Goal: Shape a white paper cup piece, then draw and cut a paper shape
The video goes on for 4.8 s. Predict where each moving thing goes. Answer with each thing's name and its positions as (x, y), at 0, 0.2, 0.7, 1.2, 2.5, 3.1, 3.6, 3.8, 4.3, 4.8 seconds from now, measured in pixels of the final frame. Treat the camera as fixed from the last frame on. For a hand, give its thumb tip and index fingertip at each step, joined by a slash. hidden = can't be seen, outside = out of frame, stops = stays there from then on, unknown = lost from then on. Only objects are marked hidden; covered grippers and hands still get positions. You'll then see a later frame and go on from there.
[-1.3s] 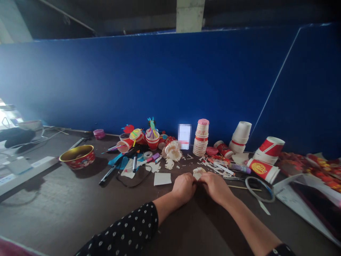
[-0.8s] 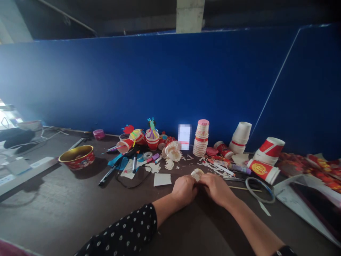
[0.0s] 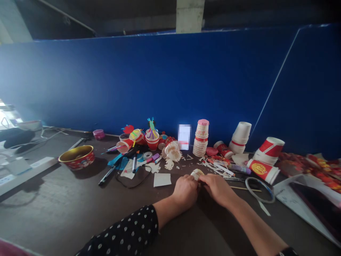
left hand: (198, 185)/(196, 188) (200, 187)/(196, 188) (199, 187)/(200, 185) (198, 187)/(200, 189) (198, 186)/(199, 187) (196, 186)/(199, 188) (196, 189)/(198, 191) (188, 176)/(193, 176) (194, 178)/(189, 172) (187, 174)/(187, 179)
right hand: (206, 184)/(202, 188) (205, 185)/(202, 188) (205, 183)/(201, 187) (205, 184)/(200, 185) (204, 183)/(202, 188) (203, 183)/(199, 189) (199, 184)/(200, 190) stops

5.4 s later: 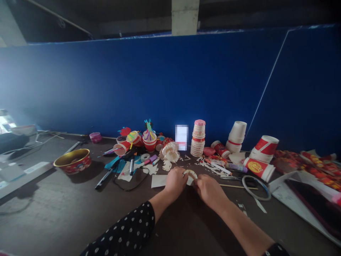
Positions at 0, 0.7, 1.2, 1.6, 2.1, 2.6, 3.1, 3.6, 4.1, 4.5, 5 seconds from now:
left hand: (186, 173)/(186, 178) (187, 174)/(188, 177) (190, 177)/(190, 168) (189, 181)/(185, 165) (188, 181)/(185, 166) (188, 172)/(184, 162) (191, 177)/(190, 166) (191, 174)/(186, 168) (189, 173)/(188, 176) (188, 173)/(187, 177) (192, 174)/(191, 167)
right hand: (195, 183)/(196, 188) (196, 183)/(196, 188) (196, 181)/(195, 186) (195, 181)/(195, 187) (197, 183)/(194, 186) (198, 175)/(198, 173) (193, 177)/(192, 173) (195, 176)/(195, 176) (195, 178)/(196, 179) (194, 178)/(195, 179) (194, 177)/(195, 176)

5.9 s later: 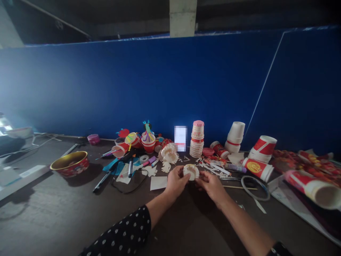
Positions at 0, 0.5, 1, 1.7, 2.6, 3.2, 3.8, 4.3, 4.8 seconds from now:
left hand: (189, 175)/(188, 169) (189, 181)/(187, 167) (190, 181)/(188, 167) (189, 182)/(189, 167) (188, 181)/(188, 167) (189, 182)/(188, 168) stops

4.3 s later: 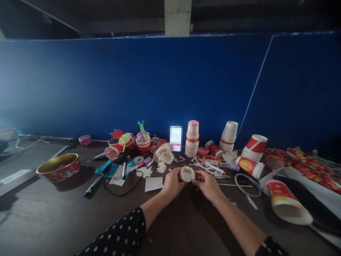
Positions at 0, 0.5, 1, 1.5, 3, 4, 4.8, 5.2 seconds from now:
flat white paper piece: (154, 184) (154, 184) (154, 184) (154, 184) (149, 175) (165, 195) (197, 206) (197, 208)
left hand: (185, 183)/(185, 172) (186, 184)/(185, 173) (185, 183)/(184, 172) (185, 183)/(183, 172) (162, 176)/(167, 172) (169, 183)/(170, 184) (192, 199)/(195, 194) (189, 203)/(194, 194)
right hand: (193, 181)/(192, 174) (193, 181)/(192, 176) (192, 181)/(191, 176) (193, 180)/(191, 176) (198, 176)/(196, 172) (218, 170)/(218, 166) (215, 173)/(215, 172) (215, 170)/(214, 170)

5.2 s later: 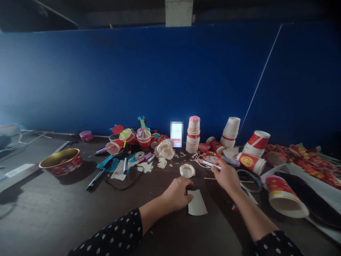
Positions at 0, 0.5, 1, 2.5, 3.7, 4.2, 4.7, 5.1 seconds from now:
flat white paper piece: (197, 203) (197, 204) (197, 207) (191, 190) (192, 185) (187, 178) (181, 173) (178, 169)
white marker with pink cap: (210, 164) (206, 166) (198, 164) stops
black-handled scissors: (227, 173) (227, 173) (227, 173) (230, 172) (225, 158) (200, 180) (189, 184) (205, 177)
left hand: (189, 197)/(194, 189) (191, 200)/(195, 189) (192, 201)/(190, 191) (193, 175)/(191, 183) (195, 180)/(194, 179) (191, 171)/(189, 173) (185, 166)/(182, 170) (181, 163)/(180, 164)
right hand: (215, 166)/(214, 166) (207, 170)/(206, 168) (198, 193)/(195, 192) (236, 174)/(232, 173) (225, 158)/(227, 158) (193, 182)/(195, 184) (192, 187)/(185, 179) (200, 179)/(198, 173)

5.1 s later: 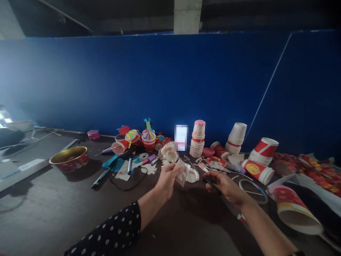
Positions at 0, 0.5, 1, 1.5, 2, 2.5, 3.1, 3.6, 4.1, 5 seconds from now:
flat white paper piece: (182, 173) (185, 178) (185, 179) (185, 178) (185, 179) (185, 179) (195, 206) (197, 208) stops
black-handled scissors: (210, 183) (206, 183) (205, 184) (205, 183) (205, 182) (214, 180) (231, 170) (231, 175) hidden hidden
left hand: (186, 167)/(184, 168) (190, 169)/(188, 174) (191, 171)/(189, 175) (189, 169)/(186, 175) (190, 169)/(186, 175) (191, 171)/(189, 175) (195, 202)/(199, 194) (196, 204)/(198, 196) (195, 202)/(195, 196) (197, 186)/(195, 178)
right hand: (204, 184)/(202, 178) (207, 190)/(204, 185) (206, 191)/(205, 185) (204, 189)/(203, 183) (203, 189)/(204, 184) (208, 181)/(208, 176) (232, 175)/(230, 169) (236, 181)/(231, 172) (220, 172)/(219, 174) (210, 168)/(210, 171)

